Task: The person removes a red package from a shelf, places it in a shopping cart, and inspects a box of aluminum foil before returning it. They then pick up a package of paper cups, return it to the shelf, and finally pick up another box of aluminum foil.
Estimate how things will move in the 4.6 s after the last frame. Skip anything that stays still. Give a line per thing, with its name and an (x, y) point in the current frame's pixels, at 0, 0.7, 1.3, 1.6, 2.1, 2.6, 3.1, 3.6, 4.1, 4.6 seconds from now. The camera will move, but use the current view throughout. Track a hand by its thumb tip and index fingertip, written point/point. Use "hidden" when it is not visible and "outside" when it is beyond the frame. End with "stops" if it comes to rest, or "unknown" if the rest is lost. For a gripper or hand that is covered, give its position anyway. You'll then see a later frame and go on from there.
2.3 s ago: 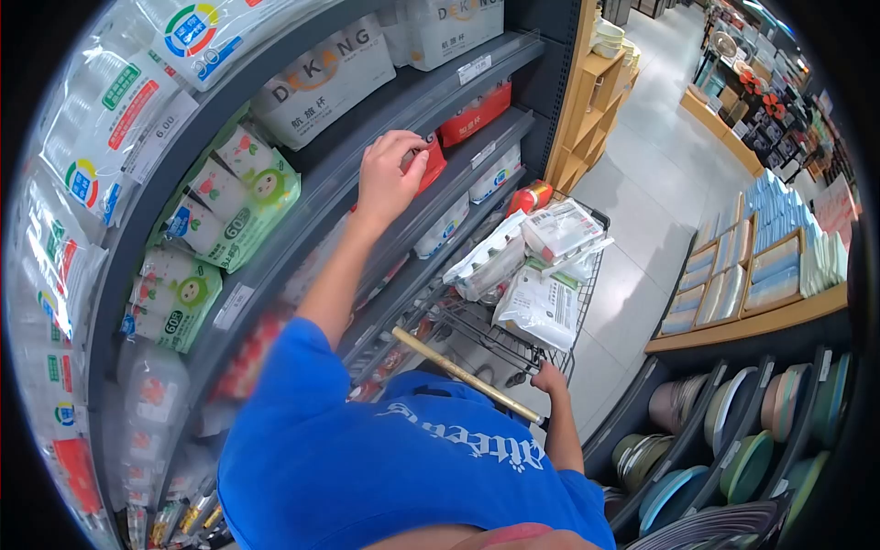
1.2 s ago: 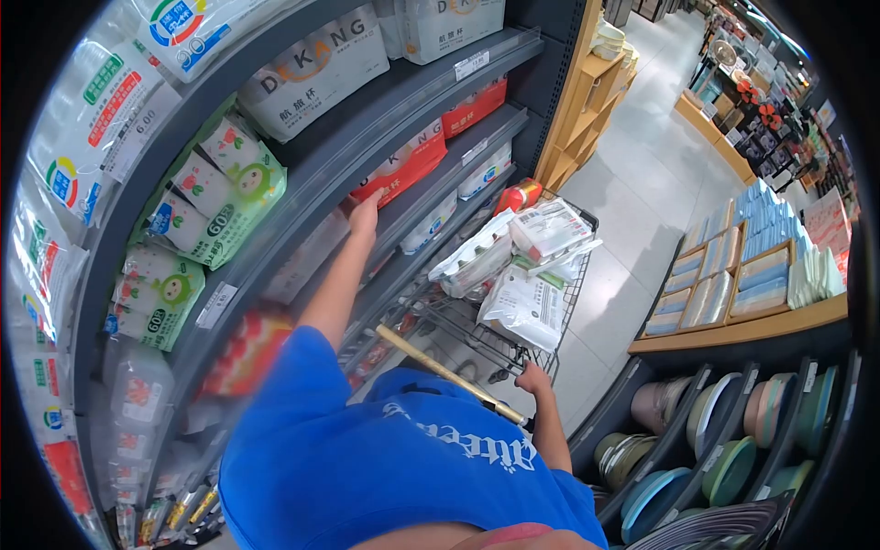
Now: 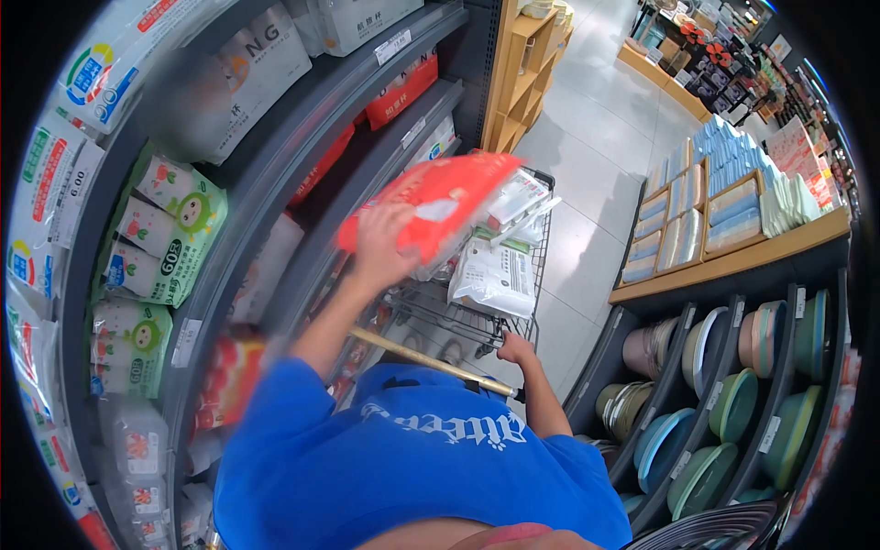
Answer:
red package of paper cups: (429, 203) (467, 266) (451, 278) (439, 299) (420, 328) (419, 351) (407, 396) (385, 436) (368, 461) (346, 483)
wire shopping cart: (461, 291) (466, 286) (457, 285) (453, 303) (445, 326) (442, 345) (428, 389) (404, 427) (385, 451) (368, 470)
white soft package with printed label: (494, 276) (494, 276) (496, 309) (478, 334) (440, 380) (439, 405) (433, 453) (410, 491) (395, 511) (364, 533)
left hand: (416, 244)/(414, 212) (428, 316)/(427, 316) (411, 336)/(416, 323) (386, 354)/(395, 333) (373, 359)/(376, 330) (362, 350)/(370, 347) (354, 402)/(355, 392) (312, 437)/(322, 424) (311, 447)/(312, 447) (297, 479)/(297, 477)
right hand: (502, 353)/(504, 340) (500, 356)/(504, 343) (494, 361)/(497, 348) (485, 381)/(492, 368) (438, 430)/(446, 427) (444, 440)/(450, 440) (431, 468)/(450, 466) (440, 490)/(448, 484) (410, 520)/(412, 519) (403, 527)/(402, 525)

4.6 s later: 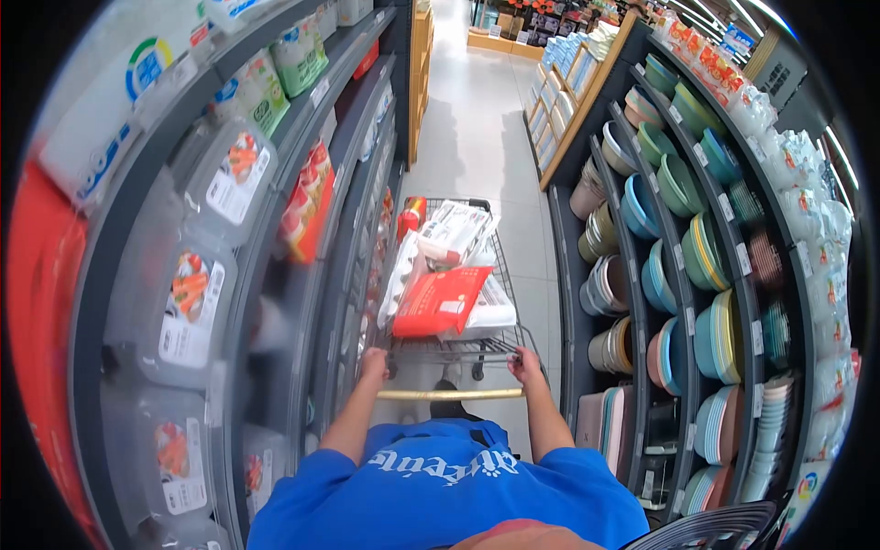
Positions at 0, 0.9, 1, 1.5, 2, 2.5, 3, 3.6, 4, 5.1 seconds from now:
red package of paper cups: (440, 301) (429, 386) (431, 395) (433, 442) (425, 466) (415, 487) (383, 487) (370, 496) (377, 512) (373, 494)
wire shopping cart: (450, 302) (438, 368) (437, 375) (435, 417) (425, 445) (417, 473) (397, 494) (377, 492) stops
white soft package with printed label: (491, 305) (483, 384) (484, 392) (484, 435) (476, 461) (466, 465) (438, 474) (421, 485) (423, 508) (421, 492)
left hand: (384, 352)/(384, 353) (371, 430)/(370, 430) (370, 438)/(370, 440) (373, 483)/(373, 486) (367, 517)/(369, 516) (362, 532)/(362, 532) outside/(343, 548) outside (402, 539)/(407, 525) (362, 547)/(370, 531)
right hand: (516, 346)/(514, 348) (507, 424)/(505, 425) (506, 434)/(506, 434) (499, 481)/(508, 468) (490, 481)/(483, 479) (479, 480)/(471, 473) (462, 494)/(448, 492) (439, 495)/(434, 488) (398, 528)/(396, 525) (413, 491)/(422, 482)

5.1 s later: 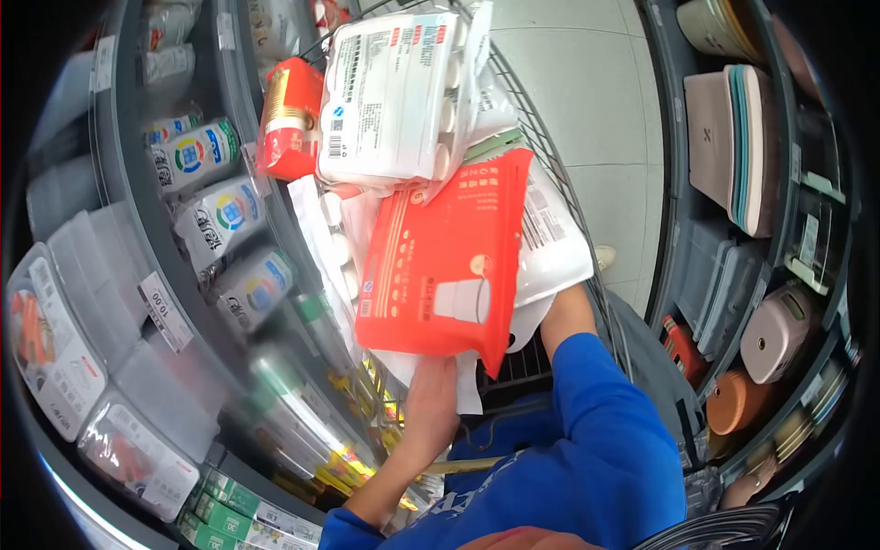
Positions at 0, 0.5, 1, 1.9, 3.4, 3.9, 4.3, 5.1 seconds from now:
left hand: (445, 400)/(452, 358) (446, 396)/(448, 359) (442, 403)/(443, 365) (424, 430)/(422, 411) outside outside outside outside
right hand: (531, 243)/(543, 222) (537, 249)/(548, 227) (539, 247)/(549, 224) (588, 370)/(613, 343) outside outside outside outside

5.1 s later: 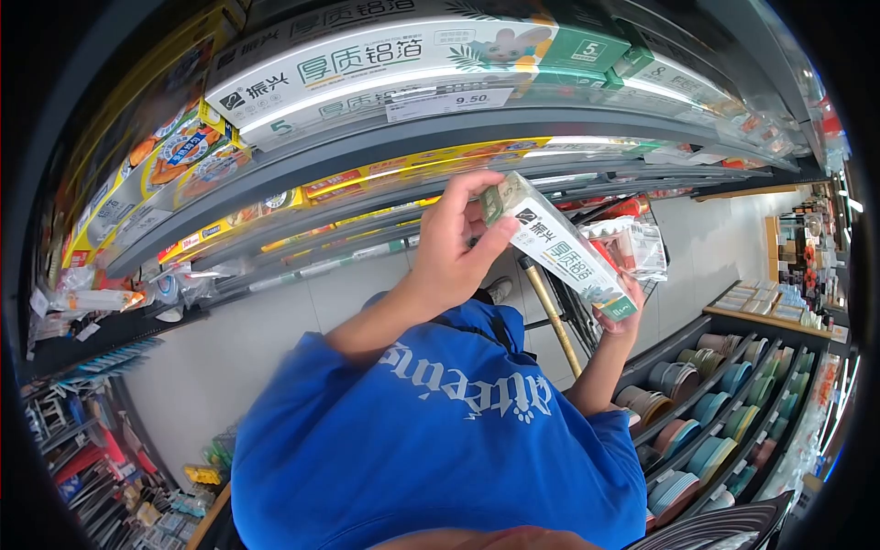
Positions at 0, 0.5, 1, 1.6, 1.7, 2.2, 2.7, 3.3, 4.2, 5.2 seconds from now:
white and green aluminum foil box: (562, 249) (560, 244) (550, 234) (487, 213) (476, 210) (465, 198) (445, 215) (355, 258) (414, 221) (493, 212)
left hand: (515, 222)/(501, 178) (485, 203)/(495, 171) (472, 200)/(475, 165) (379, 247)/(341, 181) (380, 261)/(335, 181) (364, 274)/(316, 178) (292, 274)/(276, 211) (201, 299)/(193, 255) (273, 300)/(247, 212) (403, 275)/(353, 198)
right hand: (632, 271)/(605, 256) (631, 269)/(599, 250) (625, 252)/(600, 237) (621, 200)/(578, 200) (617, 194)/(573, 188) (610, 175)/(571, 172) (592, 204)/(596, 147) (548, 233)/(553, 177) (595, 207)/(590, 161) (641, 213)/(622, 190)

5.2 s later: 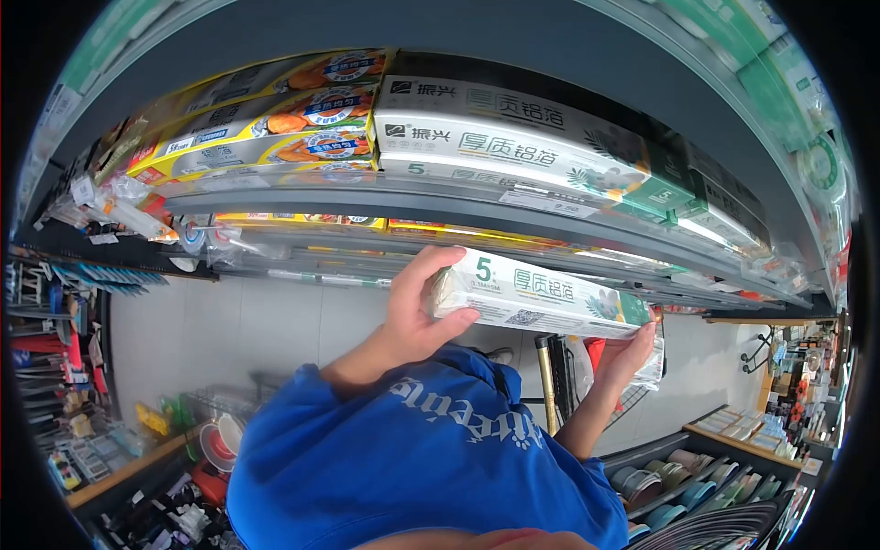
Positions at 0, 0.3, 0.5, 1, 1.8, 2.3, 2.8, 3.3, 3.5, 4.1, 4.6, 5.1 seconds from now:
white and green aluminum foil box: (545, 293) (572, 301) (613, 307) (612, 294) (549, 184) (554, 178) (549, 194) (548, 190) (557, 163) (545, 100) (539, 91) (580, 82)
left hand: (472, 321)/(457, 251) (496, 311)/(478, 250) (534, 312)/(525, 247) (520, 322)/(494, 245) (389, 186)/(372, 124) (390, 169)/(400, 107) (419, 178)/(428, 104) (419, 184)/(444, 125) (376, 163)/(415, 101) (433, 81)/(404, 30) (454, 102)/(440, 56) (447, 139)/(439, 87)
right hand: (653, 323)/(644, 300) (666, 329)/(664, 307) (690, 333)/(697, 308) (696, 335)/(717, 314) (678, 252)/(707, 227) (669, 251)/(703, 229) (667, 258)/(704, 227) (661, 261)/(701, 227) (667, 265)/(725, 228) (683, 165)/(691, 133) (684, 129)/(695, 113) (667, 120)/(682, 105)

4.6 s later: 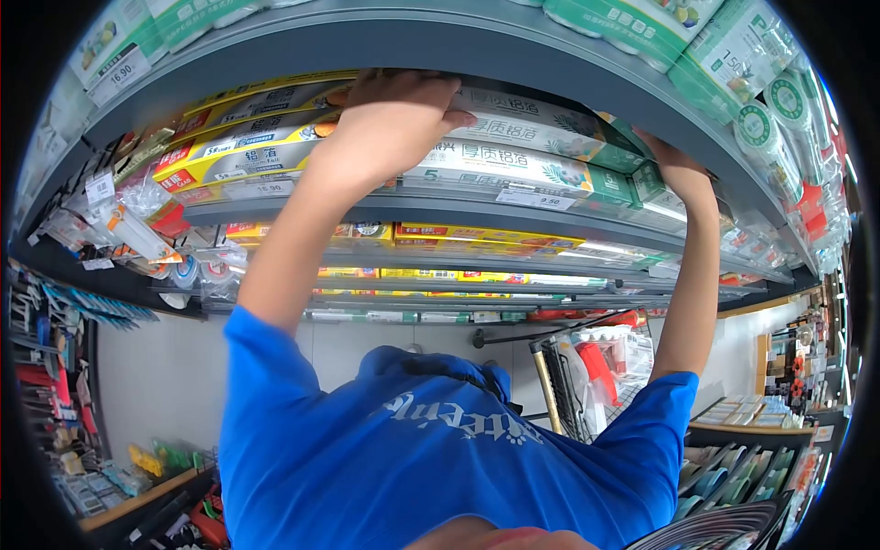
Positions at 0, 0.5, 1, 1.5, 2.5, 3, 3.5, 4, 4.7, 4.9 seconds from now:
white and green aluminum foil box: (520, 110) (549, 102) (534, 104) (570, 114) (529, 103) (518, 101) hidden hidden hidden hidden
left hand: (460, 120)/(448, 85) (457, 147)/(452, 107) (454, 152)/(457, 99) (454, 150)/(455, 98) (466, 149)/(453, 83) (462, 151)/(457, 87) (456, 151)/(449, 91) (454, 151)/(446, 92) (458, 156)/(445, 99) (461, 155)/(454, 90)
right hand: (633, 126)/(642, 113) (620, 121)/(632, 108) (610, 134)/(622, 110) (669, 88)/(682, 76) (593, 125)/(599, 111) (582, 113)/(595, 99) (578, 105)/(593, 86) (579, 104)/(596, 80) (590, 101)/(606, 67) (591, 100)/(607, 64)

